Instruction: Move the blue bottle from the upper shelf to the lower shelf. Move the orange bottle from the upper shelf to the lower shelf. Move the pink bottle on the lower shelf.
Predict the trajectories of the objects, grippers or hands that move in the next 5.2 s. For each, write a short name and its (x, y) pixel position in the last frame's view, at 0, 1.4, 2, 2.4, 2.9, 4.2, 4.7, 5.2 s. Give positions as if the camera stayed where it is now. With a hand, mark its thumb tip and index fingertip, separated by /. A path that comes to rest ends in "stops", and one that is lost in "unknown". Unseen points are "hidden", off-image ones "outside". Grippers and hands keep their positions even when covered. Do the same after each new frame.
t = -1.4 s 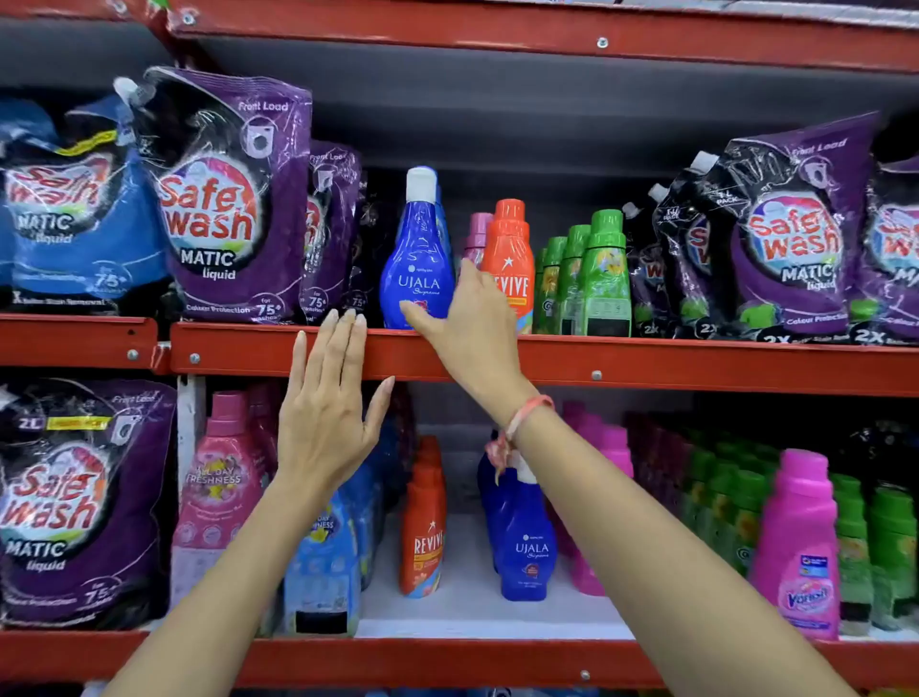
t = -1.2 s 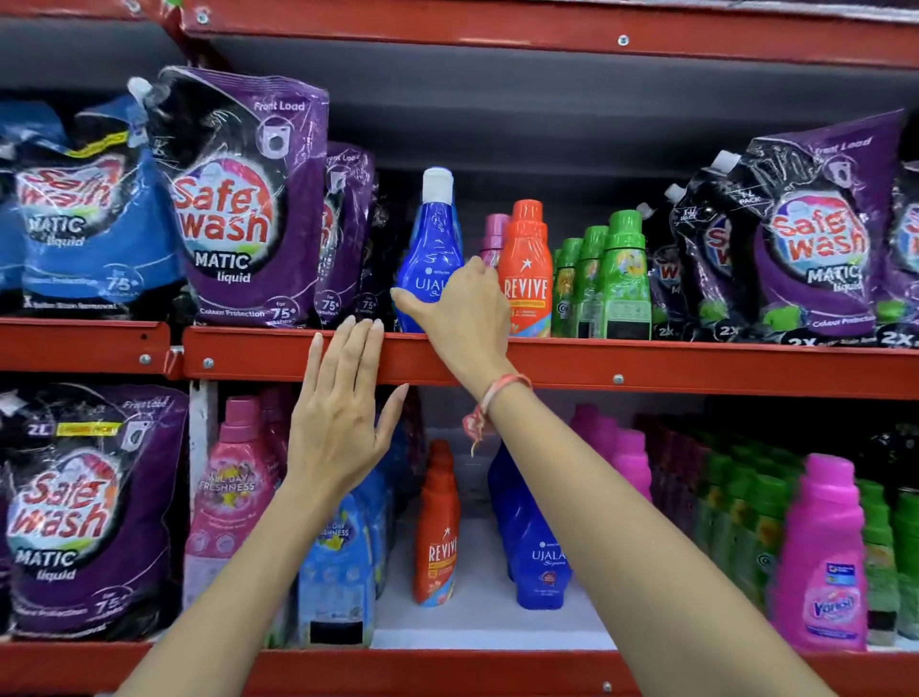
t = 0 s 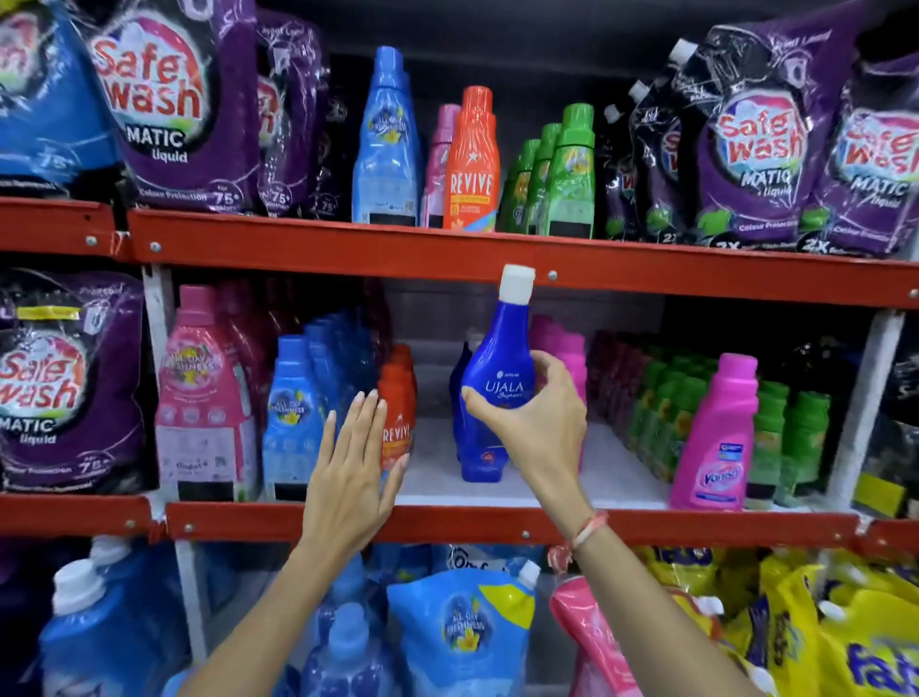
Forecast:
dark blue Ujala bottle with white cap: (501, 371) (510, 448) stops
orange Revive bottle: (472, 164) (472, 164) (476, 169) (515, 137) (472, 344) (404, 448) stops
pink Vanish bottle: (721, 437) (721, 437) (721, 437) (721, 437) (721, 437) (721, 437) (721, 437) (752, 439)
left hand: (401, 454)/(379, 402) (400, 515)/(361, 487) (398, 512)/(358, 480) (398, 512)/(356, 484) (398, 513)/(358, 479) (400, 514)/(359, 476) (402, 514)/(358, 479) (403, 516)/(355, 485)
right hand: (467, 388)/(524, 352) (494, 214)/(520, 188) (460, 198)/(486, 202) (490, 162)/(511, 169) (457, 380)/(480, 363) (453, 476)/(459, 473) (610, 474)/(620, 468) (682, 459)/(758, 463)

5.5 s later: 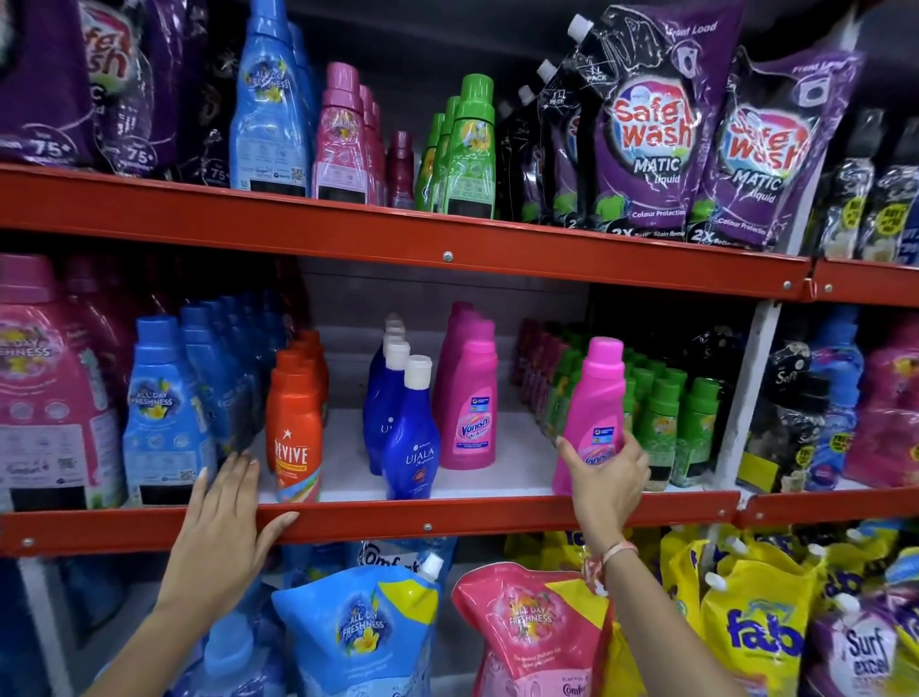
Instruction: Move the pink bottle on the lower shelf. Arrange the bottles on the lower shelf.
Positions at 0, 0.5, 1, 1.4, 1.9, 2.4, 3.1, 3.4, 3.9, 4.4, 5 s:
dark blue Ujala bottle with white cap: (414, 435) (414, 435) (414, 435) (414, 435) (414, 435) (414, 435) (413, 435) (403, 435) (392, 435) stops
orange Revive bottle: (296, 438) (296, 438) (296, 438) (298, 440) (276, 441) stops
pink Vanish bottle: (593, 420) (494, 416) stops
left hand: (292, 509)/(242, 478) (291, 508)/(245, 479) (293, 507)/(255, 476) (258, 430)/(255, 421) (211, 415)/(272, 435) (219, 422)/(259, 431) (380, 424)/(405, 444) (364, 418)/(397, 442) (347, 415)/(384, 436) (342, 416)/(375, 435) (451, 405)/(476, 453)
right hand: (560, 438)/(622, 436) (466, 438)/(515, 423) (475, 434)/(503, 411) (304, 422)/(305, 434) (310, 413)/(294, 437) (308, 407)/(283, 429) (445, 416)/(412, 432) (439, 415)/(412, 440) (429, 406)/(395, 443) (427, 408)/(396, 445) (550, 410)/(522, 432)

